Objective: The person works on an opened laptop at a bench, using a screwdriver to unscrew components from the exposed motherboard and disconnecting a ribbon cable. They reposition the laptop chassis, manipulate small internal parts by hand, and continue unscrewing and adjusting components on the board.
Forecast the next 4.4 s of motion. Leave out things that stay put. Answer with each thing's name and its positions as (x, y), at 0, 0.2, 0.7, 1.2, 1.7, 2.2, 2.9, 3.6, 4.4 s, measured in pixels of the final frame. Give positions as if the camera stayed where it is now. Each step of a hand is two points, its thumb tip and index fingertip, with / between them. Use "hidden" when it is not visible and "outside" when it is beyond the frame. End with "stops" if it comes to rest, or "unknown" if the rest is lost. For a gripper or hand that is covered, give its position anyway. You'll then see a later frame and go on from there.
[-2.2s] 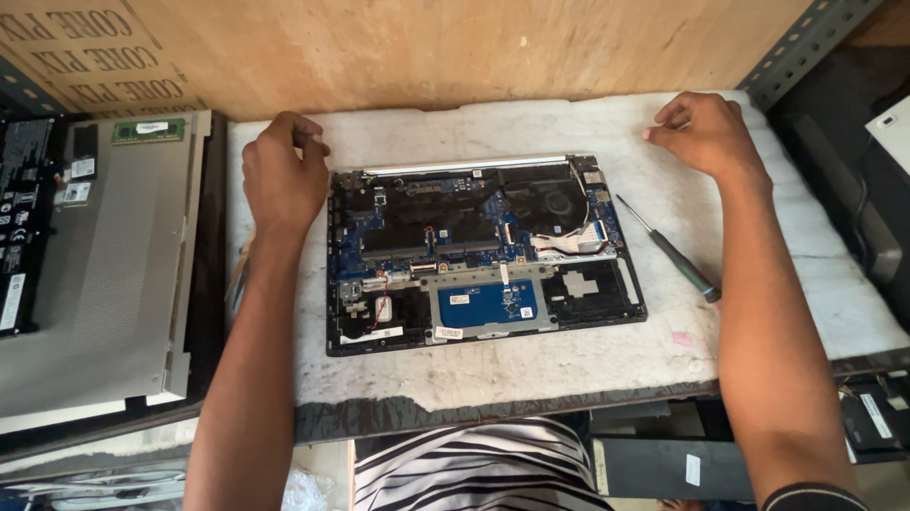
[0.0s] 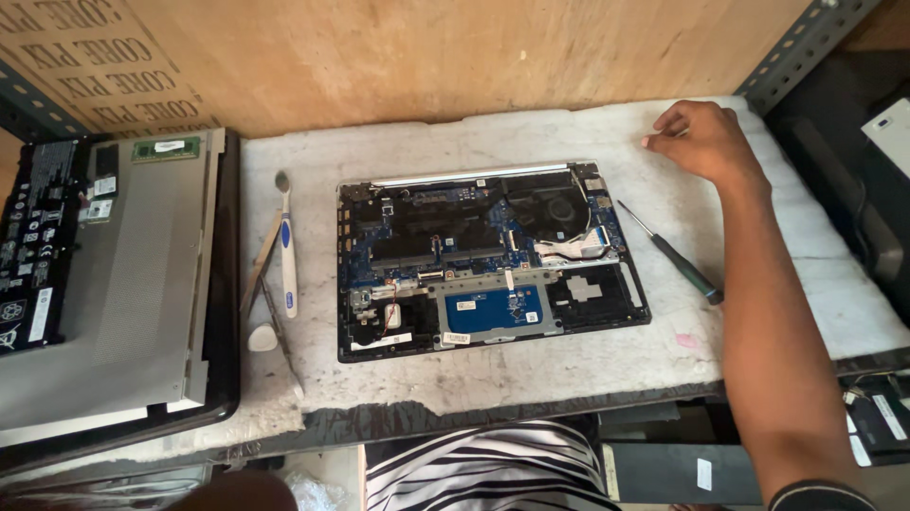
left hand: outside/(133, 468) (322, 204)/(296, 222) (298, 383)/(290, 350) (267, 363)/(270, 350) (249, 373)/(257, 363) (137, 364)/(139, 368) (5, 508)/(156, 426) (286, 111)/(325, 169) (280, 112)/(325, 167)
right hand: (645, 145)/(662, 131) (647, 145)/(665, 132) (696, 87)/(768, 36) outside outside (676, 79)/(698, 58) (645, 144)/(662, 124) (640, 166)/(655, 142) (646, 168)/(660, 143)

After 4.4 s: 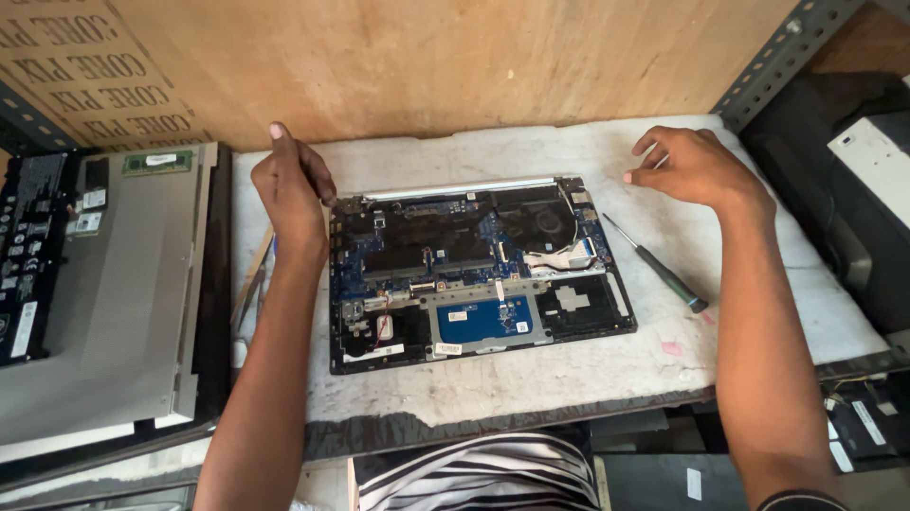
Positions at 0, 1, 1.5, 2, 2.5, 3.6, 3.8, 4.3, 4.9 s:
left hand: (272, 126)/(316, 181) (277, 127)/(321, 180) (298, 128)/(323, 178) (304, 129)/(323, 178) stops
right hand: (629, 182)/(642, 158) (625, 189)/(637, 167) (612, 227)/(621, 217) (617, 221)/(619, 218) (614, 224)/(617, 217) (619, 218)/(617, 216) stops

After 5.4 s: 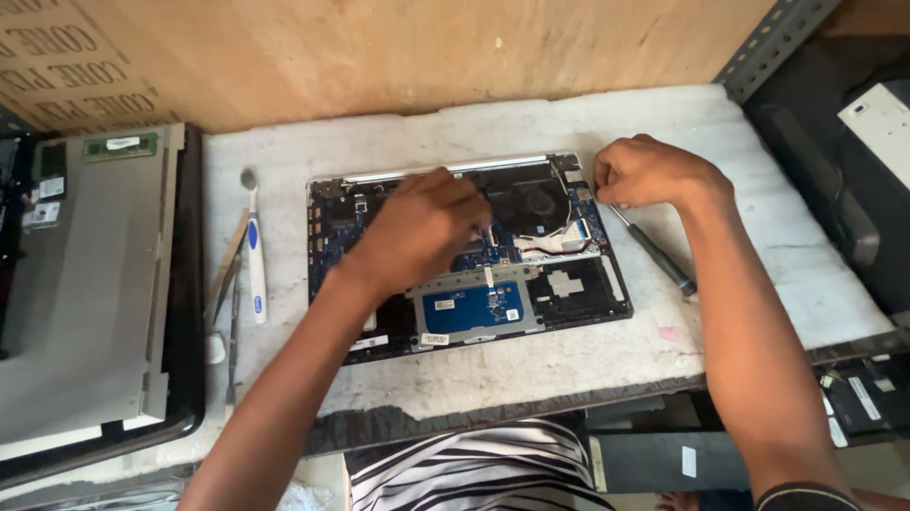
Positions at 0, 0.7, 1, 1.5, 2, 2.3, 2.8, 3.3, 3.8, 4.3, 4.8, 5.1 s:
left hand: (465, 231)/(475, 220) (482, 233)/(480, 236) (492, 232)/(489, 235) (475, 237)/(482, 237) (483, 233)/(482, 233) (484, 229)/(483, 228) (477, 235)/(484, 234) (491, 233)/(469, 154) (505, 228)/(466, 151) (499, 217)/(462, 150) (481, 234)/(472, 157) (454, 242)/(463, 172)
right hand: (606, 200)/(607, 193) (606, 201)/(607, 197) (606, 201)/(608, 196) (605, 202)/(604, 195) (602, 202)/(606, 197) (602, 202)/(605, 197) (603, 203)/(605, 195) (602, 203)/(605, 195) (603, 200)/(606, 196) (599, 201)/(602, 195) (610, 170)/(608, 158) (536, 219)/(524, 212)

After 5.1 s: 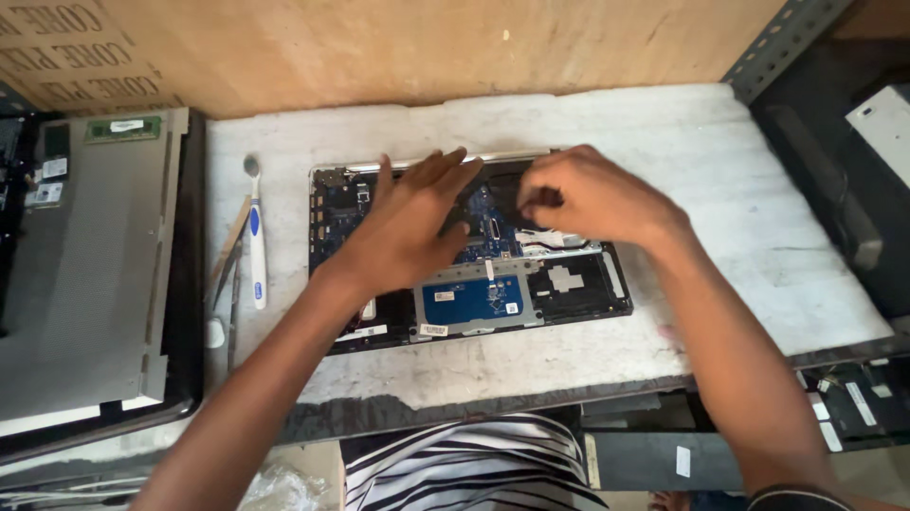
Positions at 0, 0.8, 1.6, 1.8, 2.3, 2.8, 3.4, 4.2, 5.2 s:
left hand: (455, 235)/(466, 165) (402, 194)/(412, 160) (394, 190)/(402, 154) (395, 188)/(402, 153) (394, 187)/(401, 153) (392, 187)/(399, 154) (392, 186)/(399, 152) (387, 185)/(394, 151) (385, 186)/(391, 150)
right hand: (538, 214)/(526, 207) (522, 232)/(524, 225) (520, 225)/(524, 215) (523, 227)/(527, 223) (513, 231)/(509, 218) (510, 238)/(509, 224) (514, 215)/(504, 215) (518, 229)/(513, 217) (498, 213)/(504, 218)

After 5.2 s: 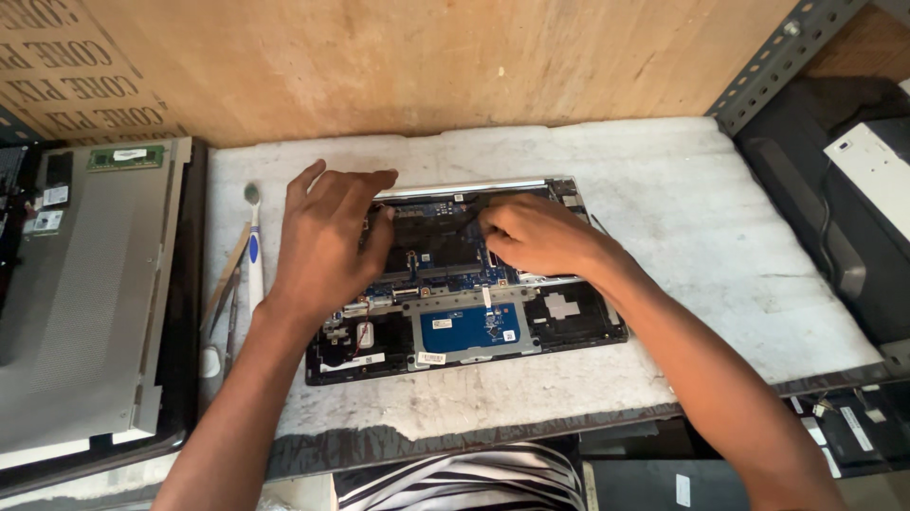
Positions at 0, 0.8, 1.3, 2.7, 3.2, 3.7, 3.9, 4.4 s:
left hand: (383, 213)/(390, 179) (382, 213)/(389, 178) (381, 213)/(388, 178) (472, 292)/(488, 259) (469, 269)/(474, 250) (489, 273)/(486, 266) (494, 271)/(489, 263) (501, 259)/(495, 261)
right hand: (494, 239)/(500, 244) (499, 248)/(502, 236) (507, 250)/(502, 244) (506, 246)/(509, 244) (505, 249)/(502, 247) (516, 259)/(508, 256) (516, 257)/(509, 254) (524, 269)/(520, 256)

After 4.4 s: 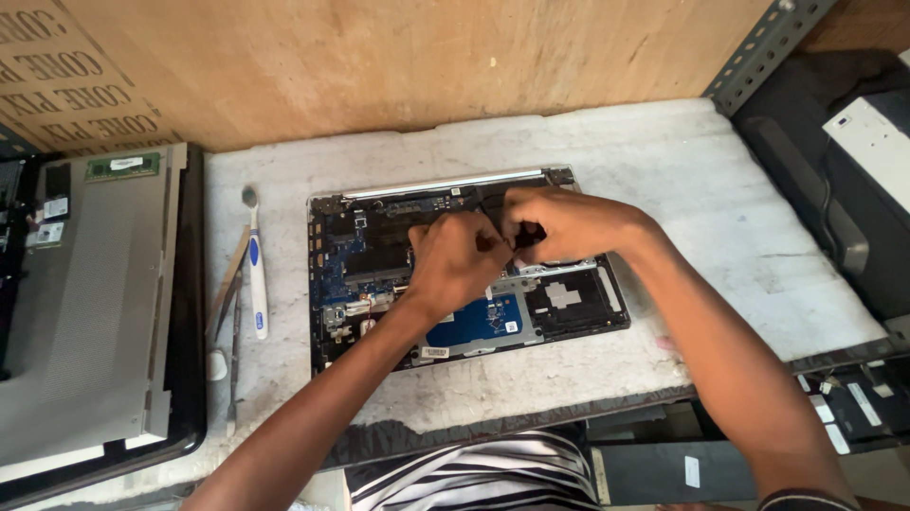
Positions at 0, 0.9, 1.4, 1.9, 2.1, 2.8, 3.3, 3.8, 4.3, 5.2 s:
thin white antenna cable with black end: (560, 253) (564, 235) (582, 232) (597, 201) (600, 195) (562, 230) (557, 230) (562, 185) (573, 164) (584, 133)
left hand: (502, 251)/(496, 253) (508, 240)/(506, 237) (500, 241)/(498, 239) (497, 241)/(495, 237) (495, 241)/(494, 236) (501, 255)/(496, 233) (499, 254)/(498, 237) (509, 220)/(494, 167) (460, 202)/(445, 145) (446, 190)/(432, 135)
right hand: (525, 260)/(520, 247) (541, 233)/(541, 229) (588, 221)/(592, 220) (610, 162)/(613, 155) (621, 158)/(611, 140) (568, 249)/(566, 223) (562, 247)/(558, 226) (573, 219)/(559, 207) (586, 198)/(585, 190) (582, 131)/(597, 143)

